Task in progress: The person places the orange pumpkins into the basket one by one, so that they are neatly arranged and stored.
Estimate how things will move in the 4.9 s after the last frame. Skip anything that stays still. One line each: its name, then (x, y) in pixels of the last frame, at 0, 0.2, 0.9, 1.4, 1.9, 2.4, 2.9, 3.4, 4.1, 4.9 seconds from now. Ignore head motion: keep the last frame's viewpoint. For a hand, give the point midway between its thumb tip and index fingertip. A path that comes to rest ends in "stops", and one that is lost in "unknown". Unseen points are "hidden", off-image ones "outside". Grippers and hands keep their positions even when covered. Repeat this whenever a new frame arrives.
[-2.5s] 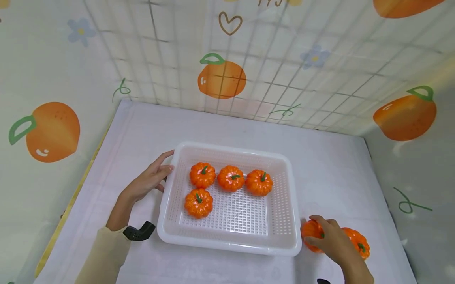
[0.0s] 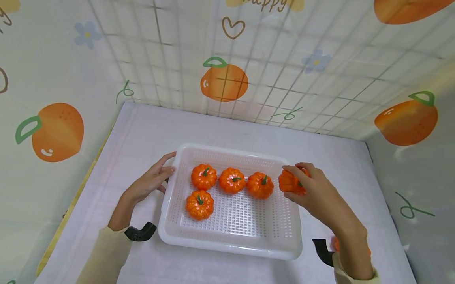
small orange pumpkin: (294, 181) (286, 181) (265, 183) (246, 187) (239, 193) (232, 203) (228, 207) stops
right hand: (296, 181) (289, 182) (267, 184) (253, 189) (246, 195) (239, 204) (236, 209) (235, 210) (244, 198) (328, 203)

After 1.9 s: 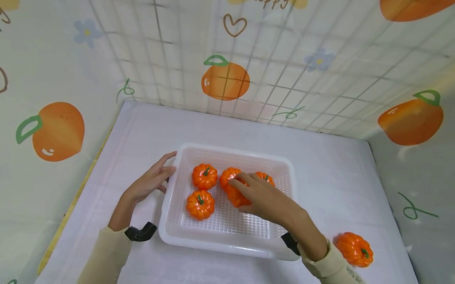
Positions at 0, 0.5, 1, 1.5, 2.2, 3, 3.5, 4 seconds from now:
small orange pumpkin: (240, 193) (233, 203) (229, 207) stops
right hand: (247, 195) (240, 205) (237, 209) (236, 210) (245, 199) (330, 204) (352, 229) (359, 237)

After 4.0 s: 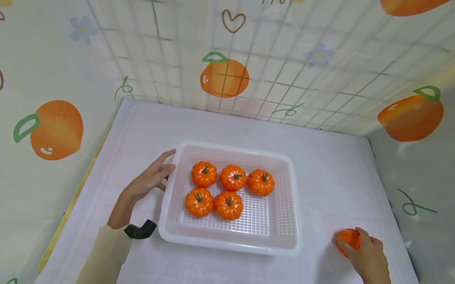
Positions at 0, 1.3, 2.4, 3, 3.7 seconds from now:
small orange pumpkin: (351, 244) (342, 216) (306, 189) (276, 192) (258, 206)
right hand: (359, 234) (349, 206) (312, 186) (282, 191) (266, 207)

